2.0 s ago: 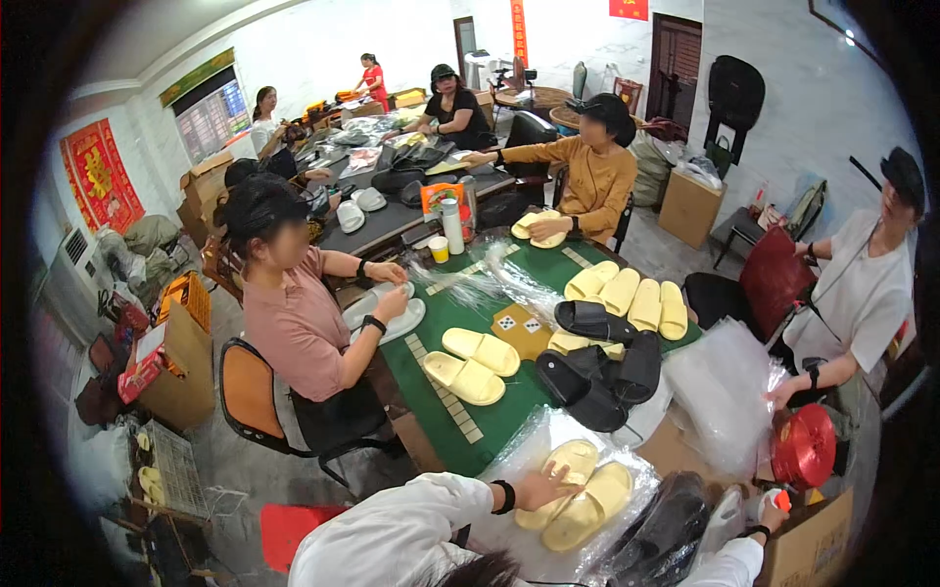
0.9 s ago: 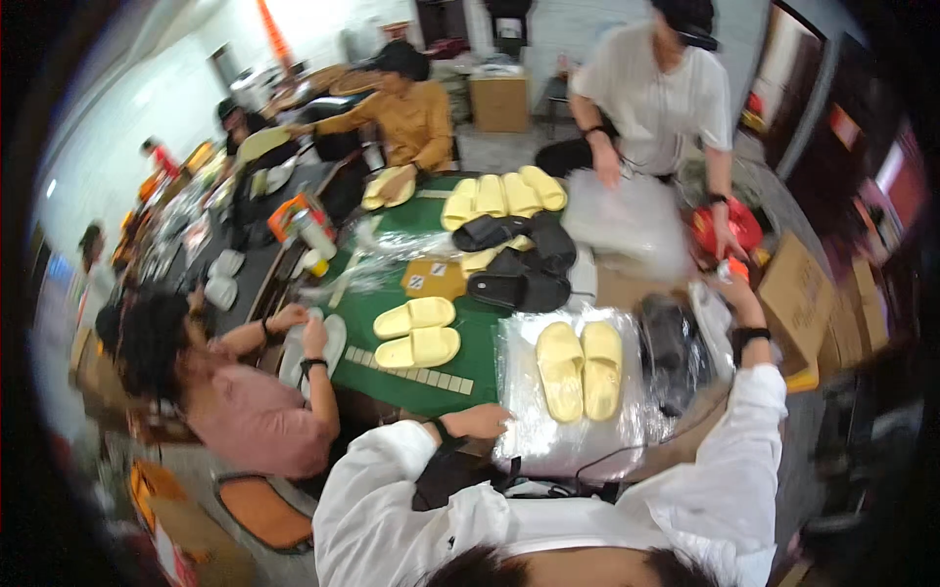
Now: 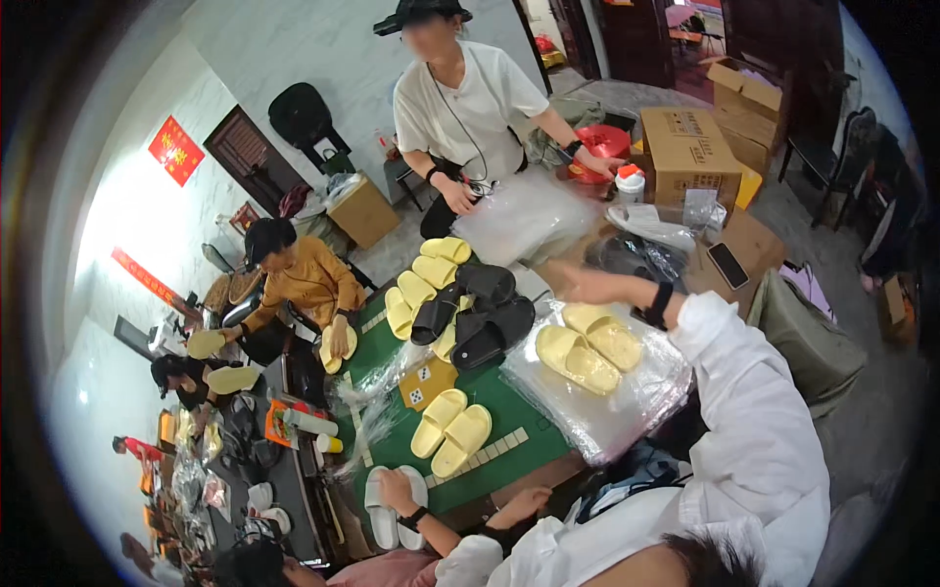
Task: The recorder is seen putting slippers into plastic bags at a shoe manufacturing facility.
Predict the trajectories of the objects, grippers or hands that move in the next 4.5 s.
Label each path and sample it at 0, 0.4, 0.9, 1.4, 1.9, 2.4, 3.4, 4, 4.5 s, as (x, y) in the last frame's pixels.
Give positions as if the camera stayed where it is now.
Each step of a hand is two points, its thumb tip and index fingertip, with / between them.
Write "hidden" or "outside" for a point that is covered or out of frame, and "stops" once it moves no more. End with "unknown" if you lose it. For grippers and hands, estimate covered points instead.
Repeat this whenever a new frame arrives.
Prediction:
bagged pair of yellow slippers: (589, 348) (589, 348) (589, 348) (589, 348) (589, 348) (589, 348) (597, 348) (606, 323) (629, 255)
left hand: (552, 495)/(559, 492) (604, 426)/(605, 411) (624, 441)/(607, 426) (629, 433)/(623, 421) (636, 419)/(629, 409) (624, 423)/(606, 393) (633, 404)/(631, 394) (589, 403)/(594, 407) (607, 348)/(626, 351)
right hand: (580, 307)/(573, 279) (630, 356)/(626, 351) (619, 424)/(617, 421) (649, 442)/(646, 437) (669, 423)/(648, 395) (622, 405)/(612, 386) (626, 389)/(621, 382) (596, 264)/(596, 269) (631, 311)/(620, 310)

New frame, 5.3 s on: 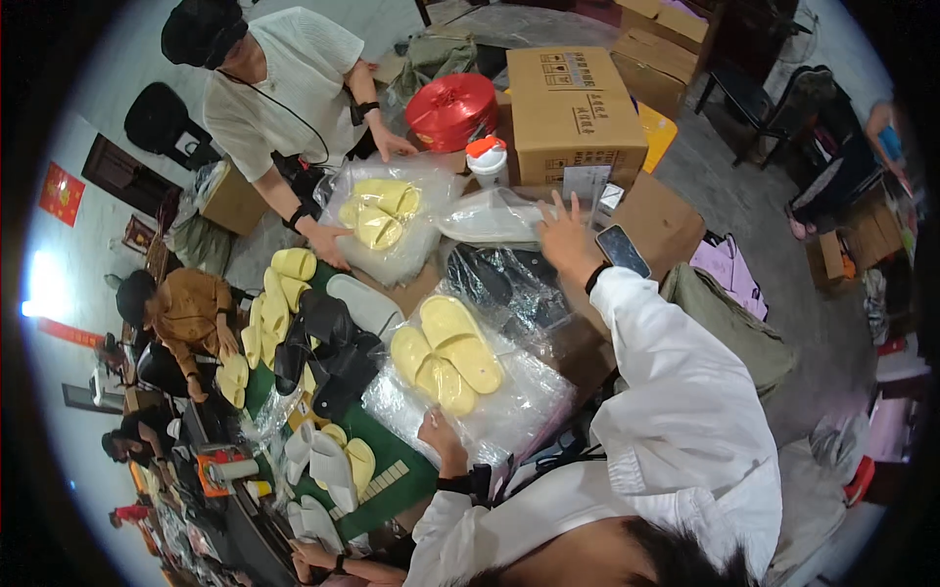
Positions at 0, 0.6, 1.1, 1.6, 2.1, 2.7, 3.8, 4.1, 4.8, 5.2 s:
bagged pair of yellow slippers: (445, 354) (428, 385) (414, 411) (404, 404) (409, 406) (439, 396) (740, 476) (658, 471) (641, 408) hidden
bagged pair of gray slippers: (492, 219) (461, 339) (455, 359) (461, 371) (454, 367) (444, 363) (784, 457) (682, 446) hidden hidden
bagged pair of black slippers: (502, 286) (502, 286) (498, 275) (479, 248) (422, 372) (453, 319) (834, 436) (710, 407) hidden hidden
green woven sack: (730, 326) (730, 326) (730, 326) (730, 326) (730, 326) (730, 326) (656, 360) (707, 361) (697, 357) (695, 358)
left hand: (438, 413)/(438, 408) (478, 404)/(476, 389) (450, 437)/(446, 423) (446, 427)/(445, 415) (449, 417)/(451, 402) (464, 441)/(453, 425) (617, 422)/(625, 406) (625, 457)/(641, 447) (625, 459)/(629, 458) (632, 467)/(634, 460)
right hand: (542, 235)/(541, 224) (457, 446)/(445, 435) (538, 301)/(546, 296) (534, 281)/(544, 264) (476, 440)/(439, 423) (486, 372)/(478, 356) (777, 507)/(792, 502) (720, 465)/(723, 458) (665, 374)/(663, 353) (660, 397)/(666, 396)

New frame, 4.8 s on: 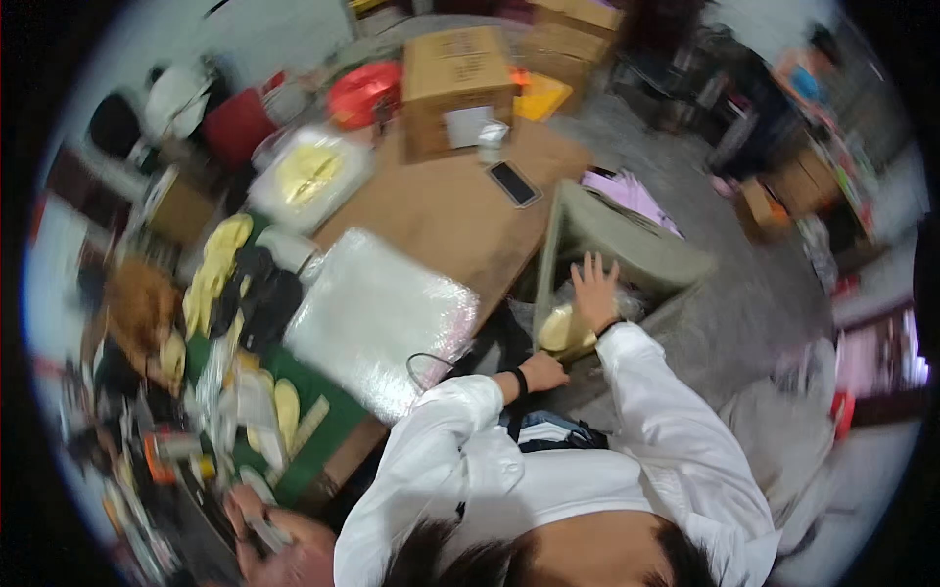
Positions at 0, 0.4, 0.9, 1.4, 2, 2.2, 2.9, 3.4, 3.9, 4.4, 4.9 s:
pair of gray slippers: (250, 414) (250, 414) (257, 410) (254, 391) (240, 357) (269, 337) (387, 308) (431, 297) (457, 337) (436, 344) (409, 322)
clear plastic bag: hidden hidden hidden hidden hidden hidden hidden hidden (362, 297) (344, 301) (325, 314)
left hand: (557, 379)/(562, 381) (564, 381)/(565, 375) (274, 375)/(256, 396) (254, 377)/(241, 388) (256, 356)/(247, 356) (295, 341)/(288, 335) (447, 393)/(453, 375) (433, 360)/(427, 339) (423, 367)/(406, 336) (403, 366)/(391, 330) (398, 347)/(399, 330)
right hand: (583, 285)/(577, 264) (590, 325)/(596, 325) (382, 320)/(382, 319) (349, 409)/(350, 405) (333, 404)/(327, 375) (339, 360)/(347, 321) (406, 315)/(406, 319) (472, 285)/(460, 284) (498, 335)/(493, 338) (474, 342)/(470, 343) (458, 350)/(455, 342)

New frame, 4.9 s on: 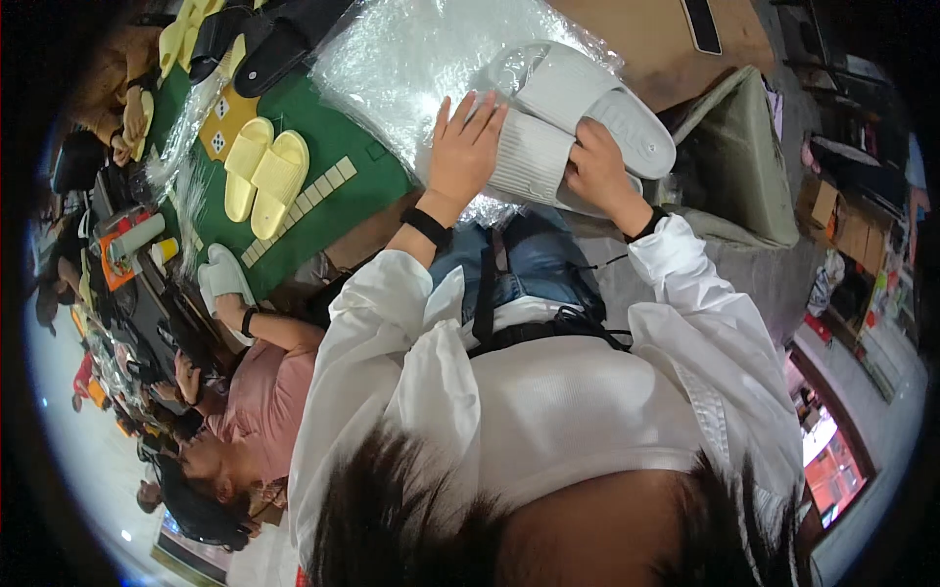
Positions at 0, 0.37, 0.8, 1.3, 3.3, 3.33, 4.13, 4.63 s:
pair of gray slippers: (573, 129) (530, 113) (533, 56) (609, 18) (624, 3) stops
pair of gray slippers: (226, 289) (226, 289) (226, 289) (226, 289) (315, 136) (332, 130) (459, 65) (562, 119)
clear plastic bag: (455, 73) (492, 96) (520, 86) (616, 33) (626, 11) stops
left hand: (491, 129)/(502, 108) (536, 157)/(560, 142) (509, 128)/(522, 99) (463, 170)/(445, 133) (335, 148)/(300, 111) (350, 143)/(316, 104) (513, 198)/(532, 175) (488, 164)/(480, 152)
right hand: (567, 163)/(570, 153) (540, 155)/(551, 144) (546, 60)/(552, 46) (635, 23)/(642, 18) (380, 161)/(385, 109) (399, 144)/(406, 95) (461, 84)/(464, 65) (612, 117)/(601, 108)

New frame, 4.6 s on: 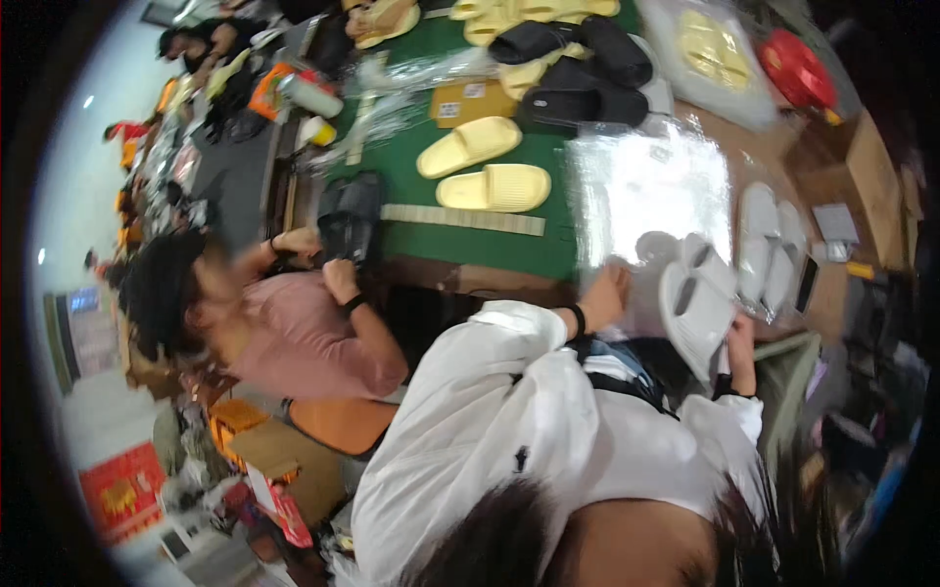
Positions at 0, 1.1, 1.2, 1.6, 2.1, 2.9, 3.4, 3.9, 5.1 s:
pair of gray slippers: (696, 301) (668, 279) (672, 284) (676, 281) (671, 285) (699, 247) (667, 260) (656, 258) (699, 200)
clear plastic bag: (649, 213) (704, 242) (704, 242) (704, 242) (659, 220) (677, 214) (665, 219) (662, 226) (691, 198)
left hand: (620, 297)/(619, 286) (721, 561)/(774, 560) outside/(784, 586) outside/(759, 557) (652, 286)/(662, 244) (677, 261)/(686, 250) (609, 205)/(604, 184) (609, 204)/(613, 182) (689, 302)/(704, 277)
right hand: (719, 317)/(715, 307) (679, 301)/(680, 291) (682, 299)/(683, 290) (692, 298)/(693, 286) (650, 307)/(656, 291) (687, 273)/(694, 269) (668, 274)/(671, 270) (670, 265)/(672, 260) (716, 198)/(727, 189)

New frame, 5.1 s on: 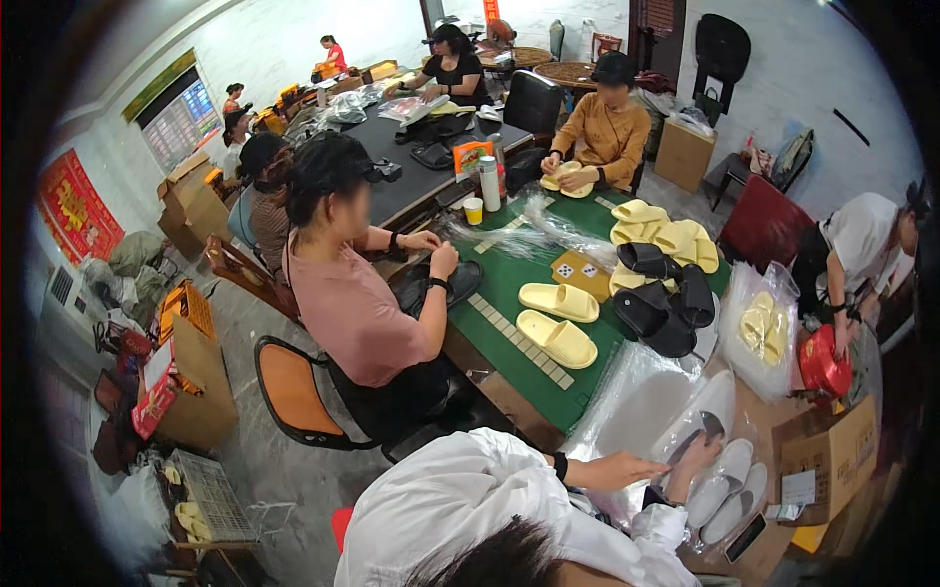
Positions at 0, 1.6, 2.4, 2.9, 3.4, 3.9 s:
pair of gray slippers: (693, 430) (735, 466) stops
pair of yellow slippers: (558, 320) (558, 324) (564, 332) (614, 370) (655, 439) (655, 439)
clear plastic bag: (687, 430) (728, 477) stops
left hand: (650, 479)/(671, 465) (558, 342)/(549, 312) (557, 340)/(568, 342) (612, 361)/(623, 365) (593, 484)/(606, 481) (586, 474)/(605, 459)
right hand: (707, 434)/(719, 434) (581, 454)/(597, 443) (565, 453)/(589, 445) (568, 450)/(587, 443) (554, 465)/(562, 456) (698, 520)/(698, 523)

